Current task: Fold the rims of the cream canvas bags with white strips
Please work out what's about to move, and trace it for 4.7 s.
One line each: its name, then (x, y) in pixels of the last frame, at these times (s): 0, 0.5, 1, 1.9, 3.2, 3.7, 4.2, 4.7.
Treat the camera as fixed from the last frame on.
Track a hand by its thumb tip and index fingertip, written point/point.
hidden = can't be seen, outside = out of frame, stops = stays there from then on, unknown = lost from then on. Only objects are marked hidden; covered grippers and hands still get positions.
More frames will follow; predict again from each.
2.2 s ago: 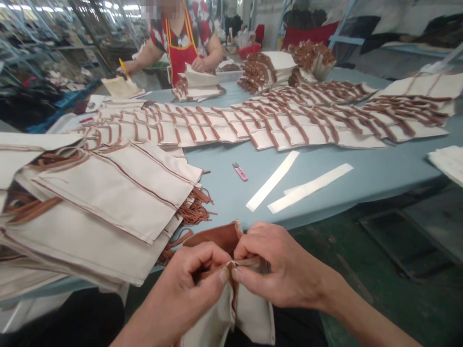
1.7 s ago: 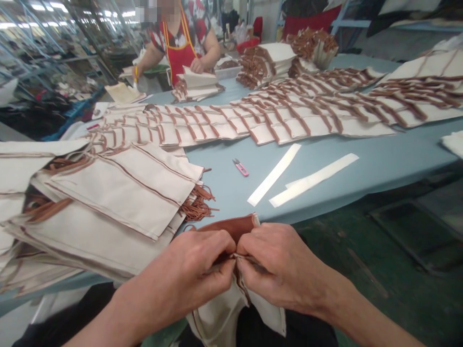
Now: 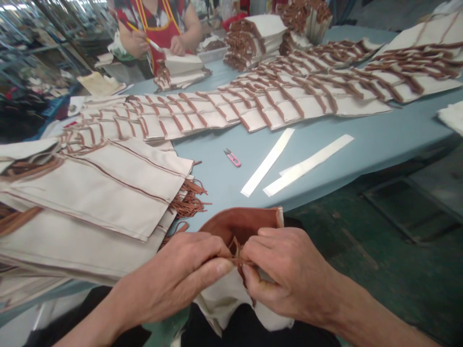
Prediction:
cream canvas bag with brown lining: (237, 270) (254, 278) (280, 302) (271, 307) (260, 295) (257, 306) (260, 307) (252, 301)
left hand: (228, 262)/(225, 276) (245, 284)/(229, 314) (221, 288)/(213, 308) (248, 272)/(249, 290) (234, 257)/(235, 270) (238, 261)/(234, 284) (236, 274)/(255, 276) (240, 272)/(241, 286)
right hand: (252, 257)/(256, 275) (278, 270)/(276, 266) (302, 292)/(322, 289) (284, 273)/(283, 283) (258, 251)/(261, 264) (259, 265)/(266, 276) (261, 285)/(266, 282) (268, 274)/(266, 288)

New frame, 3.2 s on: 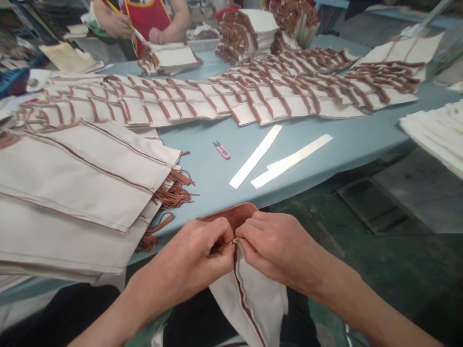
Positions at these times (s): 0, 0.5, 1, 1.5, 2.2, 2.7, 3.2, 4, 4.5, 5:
cream canvas bag with brown lining: (245, 280) (242, 288) (245, 288) (237, 284) (244, 265) (238, 271) (241, 278) (273, 280) (267, 268) (261, 266)
left hand: (221, 245)/(222, 256) (224, 247)/(220, 268) (222, 259)/(241, 261) (226, 258)/(227, 271) (252, 266)/(227, 286) (184, 244)/(172, 275) unknown
right hand: (244, 239)/(247, 251) (245, 251)/(251, 261) (247, 267)/(251, 265) (253, 258)/(251, 271) (259, 258)/(264, 268) (260, 245)/(270, 250) (264, 243)/(284, 249) (269, 253)/(283, 254) (263, 262)/(280, 249) (263, 242)/(271, 245)

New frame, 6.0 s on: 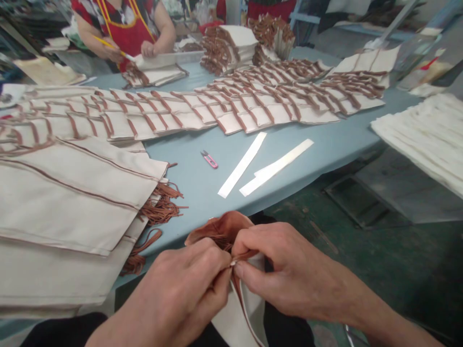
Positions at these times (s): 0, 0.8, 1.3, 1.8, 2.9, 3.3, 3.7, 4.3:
cream canvas bag with brown lining: (237, 294) (236, 289) (236, 287) (242, 285) (242, 283) (245, 285) (243, 285) (233, 270)
left hand: (220, 270)/(230, 283) (224, 272)/(236, 265) (233, 269)/(233, 275) (249, 257)/(233, 282) (235, 255)/(227, 281) (238, 258)/(227, 286) (238, 252)/(223, 278) (228, 284)/(216, 303)
right hand: (246, 264)/(252, 275) (237, 264)/(241, 271) (256, 264)/(256, 279) (255, 256)/(257, 274) (250, 249)/(273, 261) (244, 252)/(273, 258) (245, 252)/(268, 271) (252, 277)/(258, 304)

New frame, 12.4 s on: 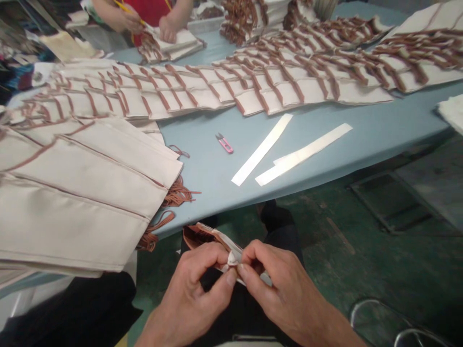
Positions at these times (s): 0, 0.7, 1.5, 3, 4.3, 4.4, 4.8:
cream canvas bag with brown lining: (228, 260) (212, 254) (216, 252) (211, 240) (220, 242) stops
white strip: (263, 149) (263, 149) (263, 149) (260, 148) (249, 167) stops
left hand: (232, 266)/(230, 284) (218, 255)/(224, 271) (227, 244)/(220, 266) (207, 229)/(210, 241) (220, 211)/(226, 207) (219, 211)/(226, 204) (222, 205)/(226, 205)
right hand: (245, 261)/(248, 275) (234, 264)/(226, 263) (234, 249)/(235, 262) (243, 178)/(244, 185) (222, 203)/(228, 202) (226, 206)/(227, 202) (229, 208)/(227, 204)

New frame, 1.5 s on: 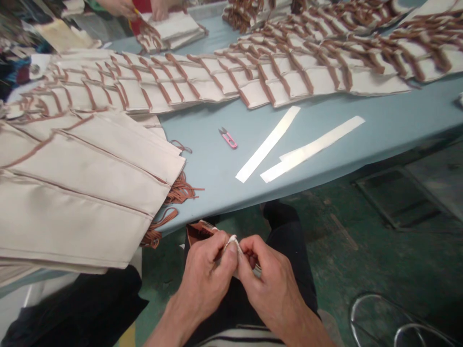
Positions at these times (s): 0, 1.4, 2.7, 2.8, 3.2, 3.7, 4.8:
cream canvas bag with brown lining: (221, 251) (216, 239) (225, 240) (224, 241) (226, 243) (228, 243) (230, 244)
white strip: (268, 144) (266, 143) (253, 163) stops
left hand: (232, 243)/(225, 265) (210, 227)/(214, 240) (224, 208)/(229, 204) (223, 209)/(230, 201) (226, 203)/(229, 202) (225, 202)/(229, 203) (218, 206)/(218, 199)
right hand: (239, 248)/(240, 261) (248, 174)/(249, 182) (226, 201)/(232, 199) (230, 203)/(231, 199) (233, 205)/(230, 201) (234, 194)/(244, 204) (235, 192)/(241, 203)

